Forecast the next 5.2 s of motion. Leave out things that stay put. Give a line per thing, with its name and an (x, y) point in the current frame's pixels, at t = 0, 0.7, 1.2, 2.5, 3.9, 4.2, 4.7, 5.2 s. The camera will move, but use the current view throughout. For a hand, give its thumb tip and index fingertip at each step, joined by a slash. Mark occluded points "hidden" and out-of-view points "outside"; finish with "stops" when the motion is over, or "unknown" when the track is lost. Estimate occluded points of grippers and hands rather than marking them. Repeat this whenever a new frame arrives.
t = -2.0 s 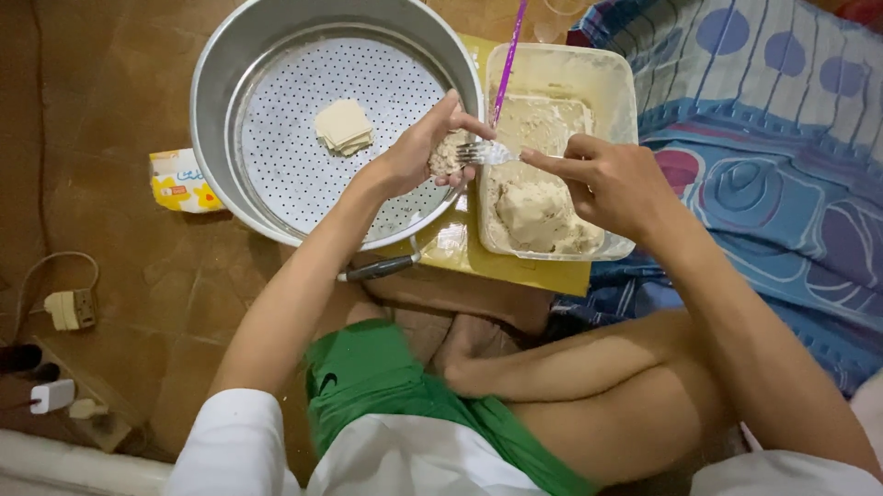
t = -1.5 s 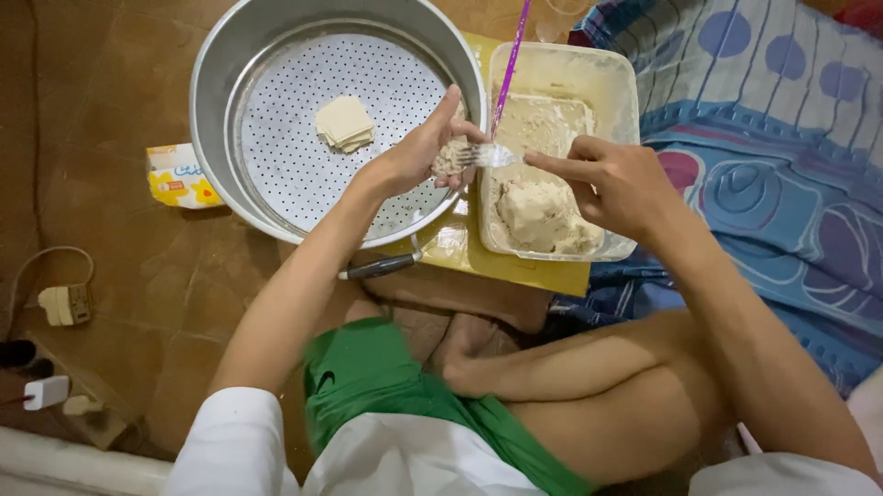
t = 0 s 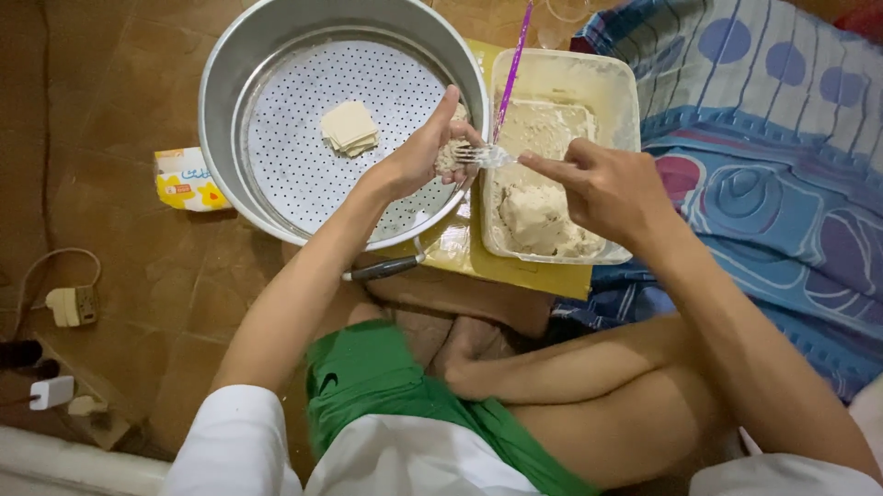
metal fork: (509, 158) (524, 132) (523, 127) (558, 185) (509, 144) (509, 144) (515, 138) (520, 137)
dumpling with beige filling: (451, 157) (468, 117) (465, 115) (448, 114) (462, 127) stops
left hand: (453, 91)/(479, 161) (464, 122)/(484, 83) (467, 125)/(481, 82) (452, 108)/(458, 81) (457, 102)/(476, 89) (465, 123)/(474, 89) (461, 129)/(473, 88) (462, 132)/(475, 89)
right hand: (573, 169)/(521, 156) (588, 157)/(537, 134) (577, 171)/(532, 131) (619, 200)/(567, 187) (566, 172)/(519, 145) (562, 174)/(518, 148) (575, 168)/(527, 141) (580, 157)/(531, 139)

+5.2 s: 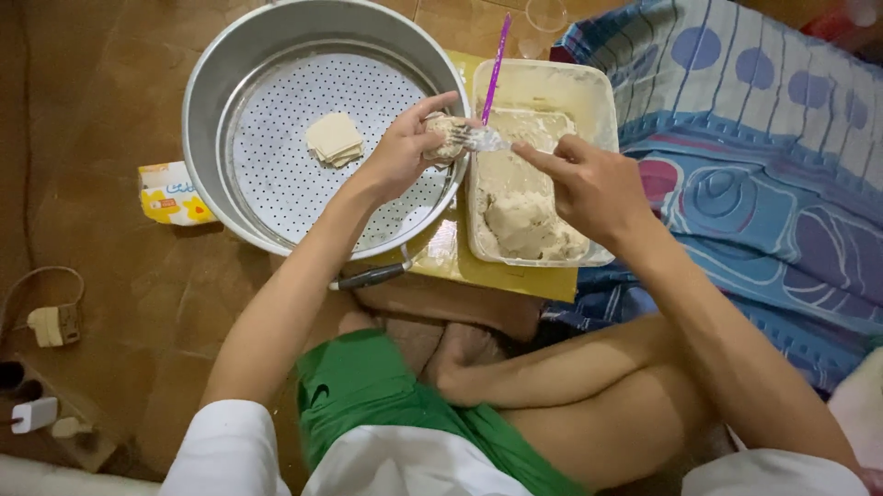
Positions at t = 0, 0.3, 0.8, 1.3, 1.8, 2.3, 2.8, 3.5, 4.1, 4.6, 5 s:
metal fork: (504, 143) (509, 140) (500, 150) (518, 139) (549, 175) (531, 190) (525, 190) (548, 127) (494, 148) (498, 147) (505, 144)
left hand: (447, 140)/(458, 98) (449, 141)/(462, 99) (449, 138)/(462, 97) (447, 139)/(466, 102) (438, 129)/(447, 94) (437, 131)/(444, 95) (439, 135)/(445, 94) (436, 109)/(448, 100) (446, 133)/(453, 93) (443, 131)/(448, 86) (451, 136)/(457, 89)
right hand: (562, 162)/(514, 145) (568, 162)/(520, 142) (561, 170)/(511, 151) (574, 163)/(527, 141) (613, 192)/(562, 178) (591, 201)/(539, 188) (575, 205)/(532, 187) (584, 149)/(559, 132) (552, 178)/(506, 152) (558, 171)/(507, 149) (568, 172)/(517, 147)

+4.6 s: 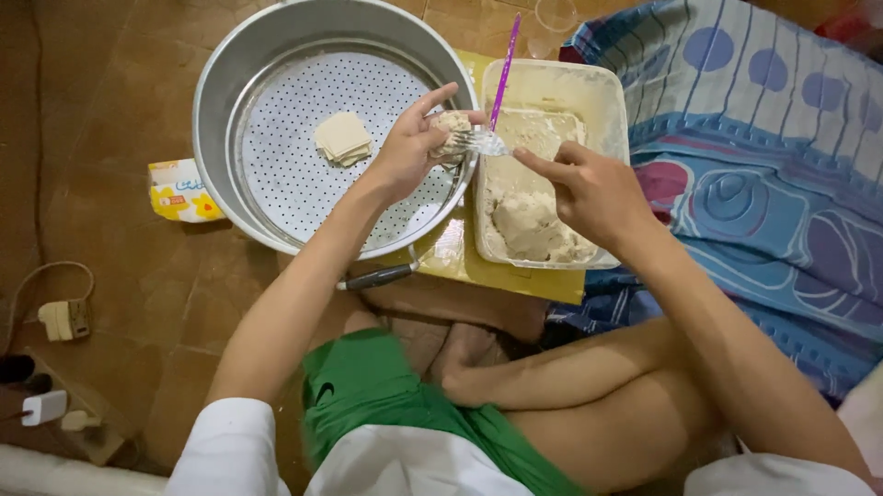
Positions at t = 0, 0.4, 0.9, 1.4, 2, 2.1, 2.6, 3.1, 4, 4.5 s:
metal fork: (505, 149) (512, 146) (515, 141) (506, 150) (509, 146) (508, 146) (494, 144) (478, 159) (482, 154) (488, 150)
left hand: (449, 132)/(455, 87) (458, 137)/(464, 90) (457, 133)/(464, 90) (455, 131)/(461, 84) (446, 123)/(442, 69) (448, 129)/(449, 72) (437, 105)/(463, 102) (434, 106)/(454, 99) (431, 112)/(447, 96) (437, 109)/(457, 92)
right hand: (564, 172)/(514, 151) (575, 174)/(523, 149) (574, 166)/(527, 143) (566, 172)/(517, 150) (571, 169)/(519, 149) (570, 170)/(519, 151) (547, 180)/(502, 151) (525, 195)/(485, 167) (531, 188)/(489, 162) (535, 189)/(498, 158)

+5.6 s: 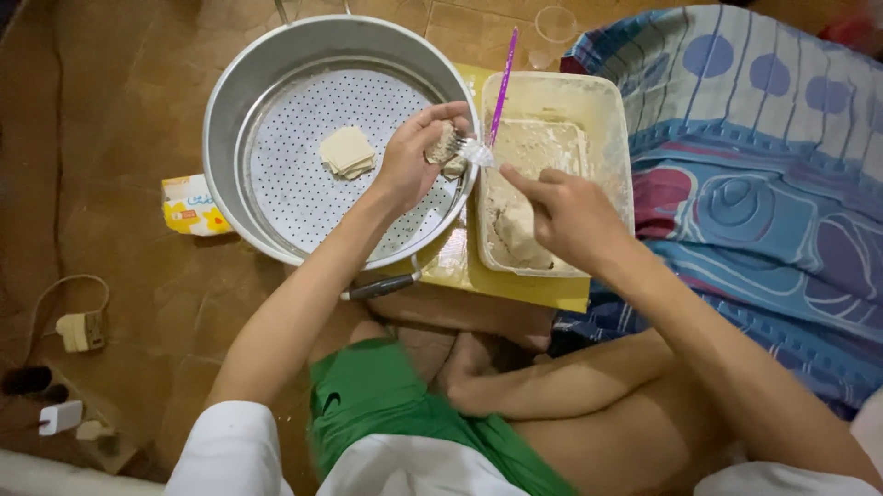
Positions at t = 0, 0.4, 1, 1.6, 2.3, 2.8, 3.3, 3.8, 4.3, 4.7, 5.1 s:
metal fork: (494, 163) (499, 157) (495, 154) (509, 146) (511, 153) (512, 143) (494, 151) (494, 154) (503, 148) stops
dumpling with beige filling: (441, 143) (441, 138) (445, 116) (452, 115) (458, 118) (454, 118) (452, 122) (458, 124) (455, 121) (456, 122) (459, 114)
left hand: (441, 127)/(465, 106) (430, 105)/(460, 111) (448, 97)/(460, 81) (452, 96)/(471, 75) (453, 99)/(474, 87) (446, 94)/(463, 90) (454, 101)/(469, 93) (457, 101)/(476, 97) (451, 97)/(469, 91) (452, 99)/(472, 92) (457, 102)/(473, 85)
right hand: (541, 197)/(500, 173) (554, 191)/(510, 161) (547, 199)/(503, 158) (560, 182)/(518, 150) (559, 181)/(520, 154) (553, 178)/(521, 146) (541, 193)/(501, 156) (539, 198)/(500, 159) (546, 187)/(512, 151) (554, 190)/(516, 151) (558, 184)/(518, 151)

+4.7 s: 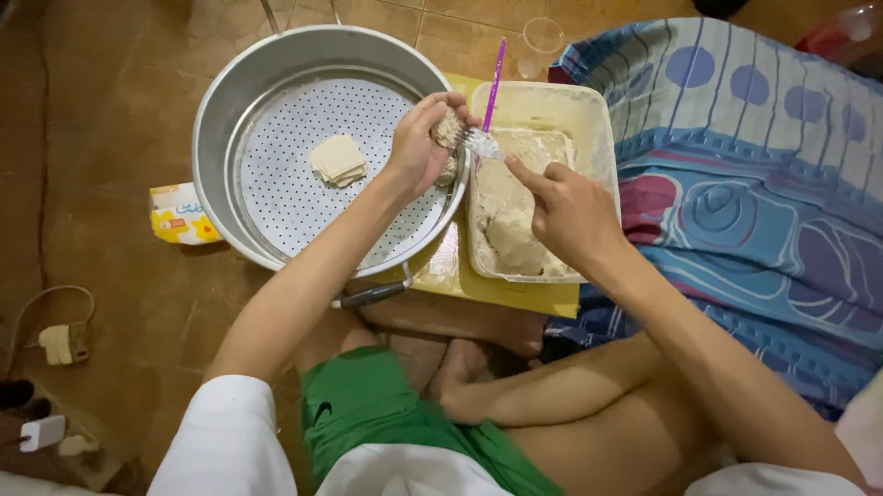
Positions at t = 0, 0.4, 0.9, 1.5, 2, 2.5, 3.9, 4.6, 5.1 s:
metal fork: (499, 153) (499, 153) (498, 142) (494, 165) (563, 190) (562, 208) (514, 152) (505, 173) (500, 187)
dumpling with beige filling: (447, 128) (450, 121) (445, 126) (447, 128) (449, 127) (447, 130) (459, 135) (445, 167) (444, 182)
left hand: (444, 106)/(463, 100) (448, 109)/(464, 93) (436, 94)/(456, 104) (437, 99)/(452, 108) (461, 141)/(466, 109) (459, 146)/(465, 113) (469, 122)/(481, 108) (459, 104)/(462, 169) (459, 111)/(458, 179)
right hand: (544, 196)/(506, 157) (548, 189)/(508, 157) (543, 184)/(509, 149) (536, 198)/(498, 174) (610, 196)/(571, 190) (616, 225)/(572, 209) (554, 186)/(519, 155) (565, 187)/(516, 176) (561, 200)/(508, 184)

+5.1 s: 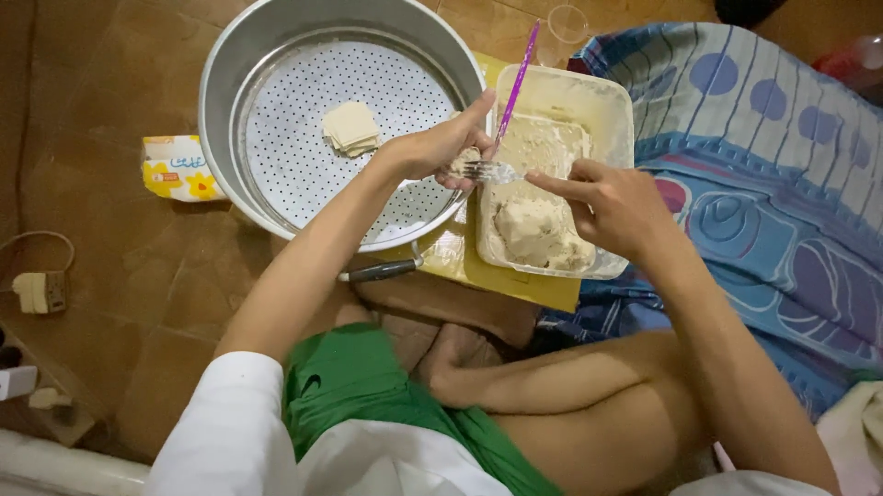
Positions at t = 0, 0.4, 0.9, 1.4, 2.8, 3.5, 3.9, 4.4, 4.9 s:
metal fork: (517, 175) (506, 175) (506, 174) (528, 160) (522, 136) (530, 140) (531, 140) (520, 141) (507, 146)
dumpling with beige filling: (465, 163) (460, 166) (461, 164) (475, 138) (474, 121) (479, 108) (472, 108) (475, 116) (471, 119)
left hand: (491, 90)/(478, 162) (487, 90)/(468, 166) (488, 95)/(475, 181) (478, 77)/(495, 145) (472, 95)/(493, 96) (480, 94)/(508, 78) (462, 65)/(484, 81) (476, 80)/(499, 99) (474, 91)/(490, 100)
right hand: (577, 194)/(526, 173) (567, 196)/(518, 177) (571, 186)/(516, 174) (591, 180)/(536, 164) (565, 175)/(530, 144) (579, 178)/(540, 145) (582, 176)/(539, 147) (562, 179)/(527, 148) (547, 188)/(513, 158)

